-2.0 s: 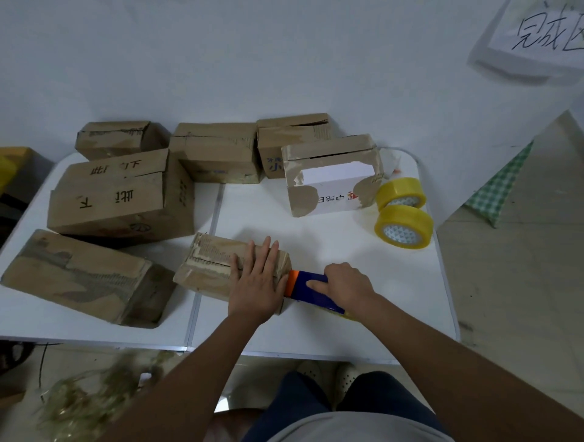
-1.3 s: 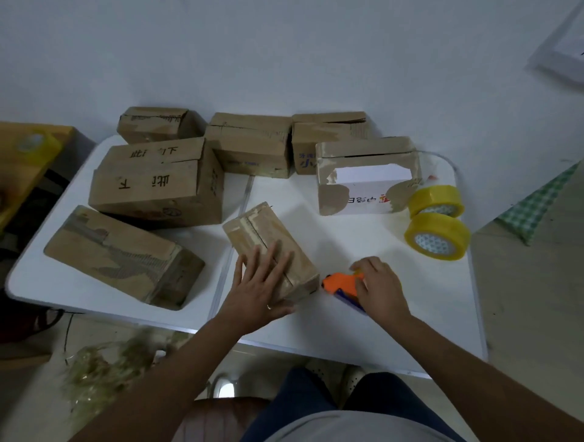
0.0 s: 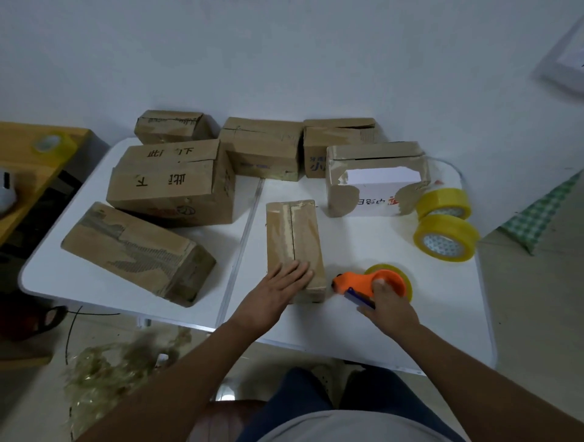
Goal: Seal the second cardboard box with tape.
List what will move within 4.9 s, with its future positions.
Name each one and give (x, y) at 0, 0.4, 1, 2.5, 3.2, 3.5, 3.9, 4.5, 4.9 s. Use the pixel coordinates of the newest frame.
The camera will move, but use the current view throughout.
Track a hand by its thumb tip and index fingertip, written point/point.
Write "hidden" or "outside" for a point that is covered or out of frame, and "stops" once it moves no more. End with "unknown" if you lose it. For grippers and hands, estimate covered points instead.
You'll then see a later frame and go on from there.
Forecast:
small narrow cardboard box: (295, 250) (301, 240) stops
orange and blue tape dispenser: (374, 287) (372, 283) (384, 290) (395, 283) (379, 270) (376, 266) (371, 272) (362, 280) (360, 281)
left hand: (284, 295)/(309, 269) (292, 279)/(314, 257) (343, 258)/(351, 265) (267, 256)/(269, 257) (259, 266)/(262, 267) (255, 264)/(259, 268) (279, 262)/(262, 266) (271, 256)/(261, 261) (243, 255)/(252, 257)
right hand: (360, 301)/(374, 296) (382, 284)/(381, 277) (391, 274)/(390, 287) (374, 262)/(395, 272) (356, 254)/(384, 262) (352, 251)/(382, 258) (347, 255)/(373, 264) (343, 261)/(369, 274) (342, 263)/(368, 276)

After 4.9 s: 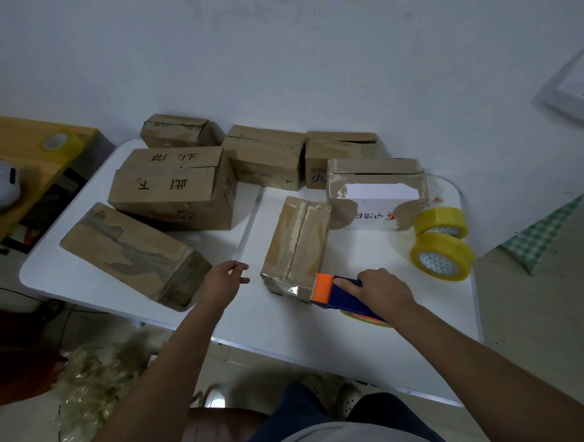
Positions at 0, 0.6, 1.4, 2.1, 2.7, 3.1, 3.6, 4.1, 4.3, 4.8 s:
small narrow cardboard box: (297, 248) (298, 247) (299, 248) (295, 247) (295, 246) (286, 251) stops
orange and blue tape dispenser: (352, 296) (352, 298) (378, 304) (383, 303) (405, 292) (370, 286) (367, 300) stops
left hand: (239, 264)/(247, 266) (262, 287)/(285, 275) (318, 267)/(317, 240) (322, 273)/(312, 237) (320, 273)/(311, 236) (310, 267)/(297, 239) (299, 266)/(300, 244) (303, 272)/(304, 249) (308, 289)/(305, 256) (306, 296)/(302, 258)
right hand: (336, 277)/(361, 291) (337, 279)/(362, 295) (367, 285)/(393, 303) (374, 290)/(392, 295) (393, 277)/(413, 279) (360, 288)/(374, 284) (324, 289)/(320, 294) (340, 288)/(346, 280) (340, 287)/(347, 279) (333, 288)/(332, 287)

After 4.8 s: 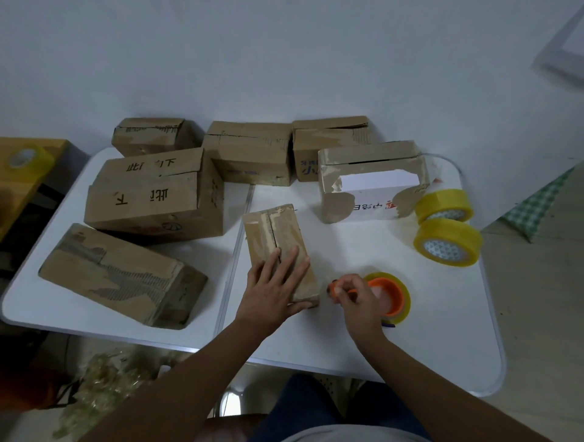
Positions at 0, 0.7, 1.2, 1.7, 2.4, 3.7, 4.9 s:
small narrow cardboard box: (280, 257) (281, 255) (281, 255) (283, 266) (286, 266) (286, 266) (266, 261)
left hand: (310, 301)/(301, 261) (309, 299)/(303, 259) (313, 307)/(309, 261) (238, 298)/(259, 305) (251, 312)/(257, 310) (265, 317)/(257, 301) (265, 281)/(283, 256)
right hand: (338, 290)/(337, 289) (319, 282)/(316, 269) (310, 285)/(309, 264) (279, 315)/(272, 273) (281, 316)/(275, 277) (286, 318)/(273, 277) (360, 319)/(372, 310)

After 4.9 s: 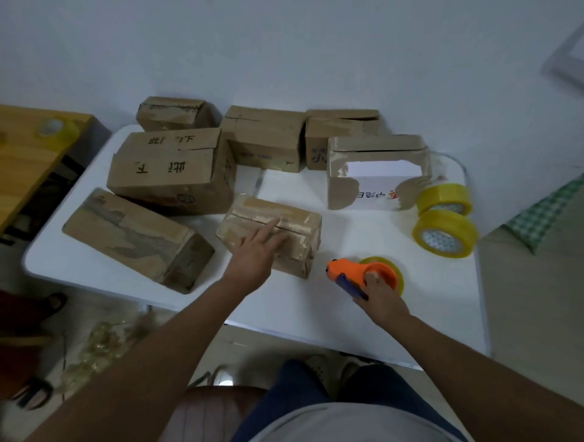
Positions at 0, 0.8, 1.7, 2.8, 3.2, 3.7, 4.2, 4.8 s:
small narrow cardboard box: (270, 234) (297, 219) (275, 185) stops
orange and blue tape dispenser: (366, 278) (363, 254) (307, 235) (326, 244) (322, 242) (339, 241) (341, 233) (351, 224)
left hand: (268, 252)/(286, 231) (285, 260)/(298, 233) (273, 203)/(286, 217) (296, 229)/(304, 229) (292, 221)/(296, 226) (263, 207)/(267, 216) (268, 200)/(265, 208) (235, 203)/(236, 209)
right hand: (354, 299)/(366, 292) (372, 249)/(372, 259) (311, 218)/(318, 235) (324, 227)/(332, 236) (318, 223)/(328, 235) (331, 222)/(342, 234) (328, 212)/(348, 228) (332, 207)/(363, 220)

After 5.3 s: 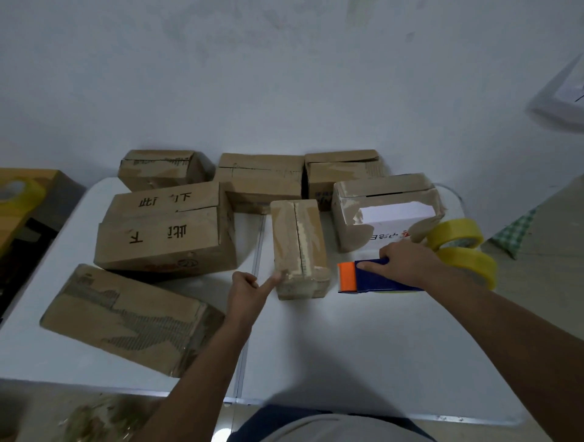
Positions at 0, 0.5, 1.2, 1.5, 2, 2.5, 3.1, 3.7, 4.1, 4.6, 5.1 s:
small narrow cardboard box: (300, 249) (293, 240) (292, 240) (292, 240) (293, 240) (295, 240) (290, 242) (289, 240) (289, 240) (279, 246) (278, 246)
orange and blue tape dispenser: (379, 276) (356, 286) (351, 286) (348, 285) (346, 295) (365, 301) (382, 299) (364, 293) (391, 285) (365, 282) (365, 282)
left hand: (278, 273)/(257, 280) (264, 262)/(241, 260) (229, 269)/(234, 255) (241, 283)/(272, 258) (304, 267)/(313, 244) (304, 270)/(312, 244) (307, 273)/(310, 241) (309, 274)/(309, 241) (309, 273)/(308, 242) (297, 267)/(300, 244) (295, 264)/(302, 244)
right hand: (358, 260)/(381, 264) (341, 268)/(369, 282) (336, 269)/(362, 281) (336, 268)/(361, 282) (333, 276)/(359, 292) (355, 285)/(379, 294) (371, 284)/(396, 294) (360, 279)/(382, 285) (389, 272)/(409, 283) (337, 288)/(334, 293) (330, 285)/(341, 278)

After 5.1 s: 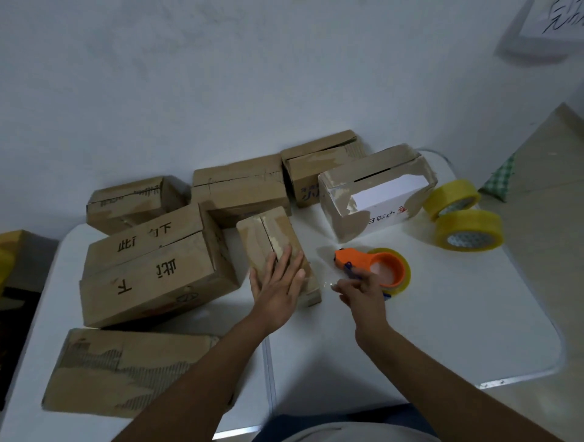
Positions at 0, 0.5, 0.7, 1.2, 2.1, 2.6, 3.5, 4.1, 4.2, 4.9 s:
small narrow cardboard box: (276, 257) (277, 258) (279, 257) (277, 254) (284, 263) (288, 270) (310, 273) (307, 271) stops
left hand: (299, 272)/(301, 248) (312, 293)/(303, 261) (314, 291)/(298, 263) (315, 290)/(301, 261) (311, 311)/(309, 266) (295, 275)/(298, 252) (266, 308)/(277, 312) (263, 323)/(261, 320) (265, 321)/(263, 319) (282, 302)/(287, 301)
right hand: (340, 284)/(350, 273) (342, 288)/(354, 277) (348, 284)/(352, 277) (319, 269)/(324, 260) (313, 304)/(310, 266) (326, 308)/(331, 263) (310, 321)/(306, 287) (293, 319)/(300, 284) stops

